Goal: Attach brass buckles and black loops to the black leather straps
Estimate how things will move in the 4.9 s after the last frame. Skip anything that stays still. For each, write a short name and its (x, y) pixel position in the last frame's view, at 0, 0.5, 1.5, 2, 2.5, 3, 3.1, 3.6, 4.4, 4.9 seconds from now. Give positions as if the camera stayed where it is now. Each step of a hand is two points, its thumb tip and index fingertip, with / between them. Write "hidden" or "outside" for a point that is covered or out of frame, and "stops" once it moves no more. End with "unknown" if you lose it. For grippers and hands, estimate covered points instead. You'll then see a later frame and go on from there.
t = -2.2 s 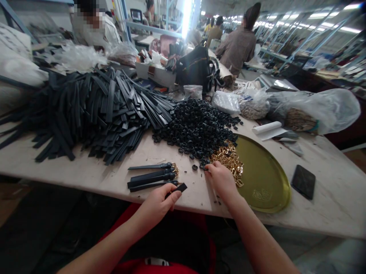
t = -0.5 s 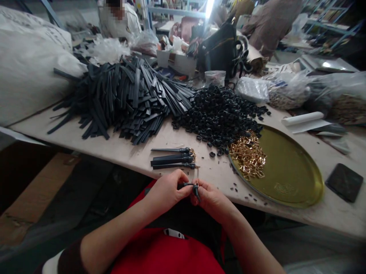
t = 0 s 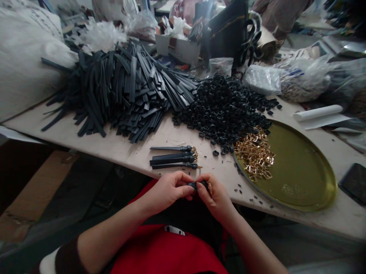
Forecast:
black leather strap with brass buckle: (193, 186) (194, 203) (165, 152) hidden hidden hidden hidden hidden hidden hidden
small black loop: (197, 185) (197, 203) hidden hidden hidden hidden hidden hidden hidden hidden
black leather strap: hidden hidden hidden (179, 160) (185, 204) (184, 184) (184, 184) (192, 172) (208, 191) (203, 175)
small black loop: (216, 153) (216, 153) (216, 153) (216, 153) (216, 153) (216, 153) (215, 152) (206, 163) (203, 187) hidden
left hand: (194, 190)/(195, 185) (195, 207)/(191, 214) (144, 109)/(147, 113) (149, 181)/(162, 181) (192, 177)/(185, 181) (198, 175)/(195, 178) (197, 174)/(194, 176) (196, 176)/(200, 177) (209, 192)/(210, 187) (205, 176)/(200, 185)
right hand: (197, 186)/(196, 183) (201, 198)/(194, 193) (180, 148)/(177, 146) (185, 146)/(182, 157) (189, 193)/(187, 199) (211, 159)/(207, 162) (215, 154)/(214, 150) (212, 164)/(208, 161) (207, 198)/(208, 176) (242, 153)/(239, 155)

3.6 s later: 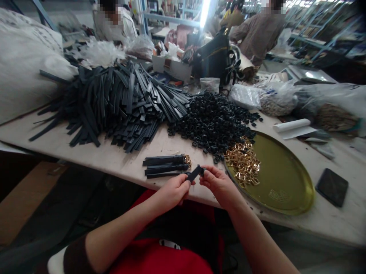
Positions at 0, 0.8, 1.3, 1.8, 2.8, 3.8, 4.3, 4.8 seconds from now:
black leather strap: (188, 180) (202, 198) (198, 183) (200, 189) (219, 170) (193, 187) stops
small black loop: (201, 171) (199, 195) hidden hidden hidden hidden hidden hidden
brass buckle: hidden hidden hidden (232, 159) (234, 172) (205, 196) (201, 197) (202, 198)
left hand: (191, 183)/(195, 185) (203, 198)/(204, 194) (200, 183)/(195, 193) (204, 192)/(200, 199) (228, 172)/(222, 178) (204, 194)/(201, 197) (196, 198)/(196, 201) (203, 198)/(198, 202)
right hand: (205, 172)/(202, 169) (202, 205)/(202, 183) (233, 161)/(230, 163) (235, 164)/(234, 167) (238, 175)/(235, 175) (219, 193)/(209, 183) (207, 201)/(203, 181) (204, 202)/(198, 187)

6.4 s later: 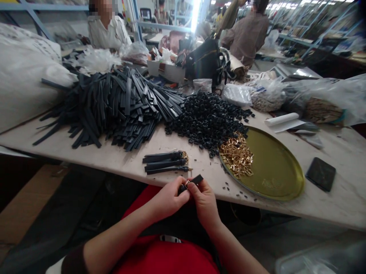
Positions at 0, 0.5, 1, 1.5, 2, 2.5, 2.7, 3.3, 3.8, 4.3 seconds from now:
black leather strap: (186, 186) (188, 184) (190, 192) (190, 194) (190, 182) (188, 175) (185, 166) (182, 192) (179, 186) (182, 181)
brass buckle: (188, 183) (186, 187) (188, 195) (187, 196) (188, 182) (186, 185) (186, 187) (184, 192) (180, 184) (196, 177)
small black loop: hidden hidden hidden hidden (213, 153) (209, 150) (200, 158) (190, 189) (183, 187) (184, 179)
left hand: (189, 190)/(190, 189) (190, 187)/(187, 192) (192, 196)/(188, 202) (185, 197)/(185, 206) (193, 184)/(187, 188) (193, 173)/(191, 181) (189, 166)/(188, 174) (185, 195)/(190, 186) (182, 185)/(179, 179) (185, 186)/(184, 182)
right hand: (189, 183)/(189, 181) (191, 184)/(191, 187) (193, 192)/(192, 194) (190, 196)/(191, 195) (192, 186)/(192, 189) (209, 153)/(208, 155) (201, 159)/(202, 162) (191, 188)/(192, 183) (187, 182)/(182, 179) (187, 177)/(191, 180)

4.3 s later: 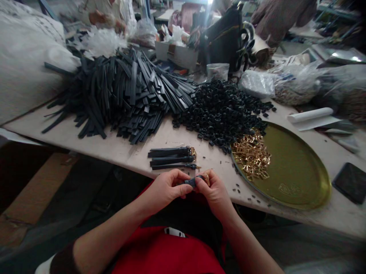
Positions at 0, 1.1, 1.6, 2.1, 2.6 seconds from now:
black leather strap: (189, 183) (180, 191) (160, 156) (164, 156) hidden
brass buckle: (206, 179) (187, 188) hidden hidden hidden
black leather strap: hidden hidden hidden (158, 135) (176, 206)
left hand: (193, 188)/(191, 183) (187, 193)/(185, 200) (155, 128)/(154, 125) (151, 145)/(152, 148) (185, 173)/(183, 175)
right hand: (196, 178)/(199, 180) (189, 188)/(181, 176) (172, 159)/(171, 148) (176, 156)/(177, 143) (172, 193)/(171, 192)

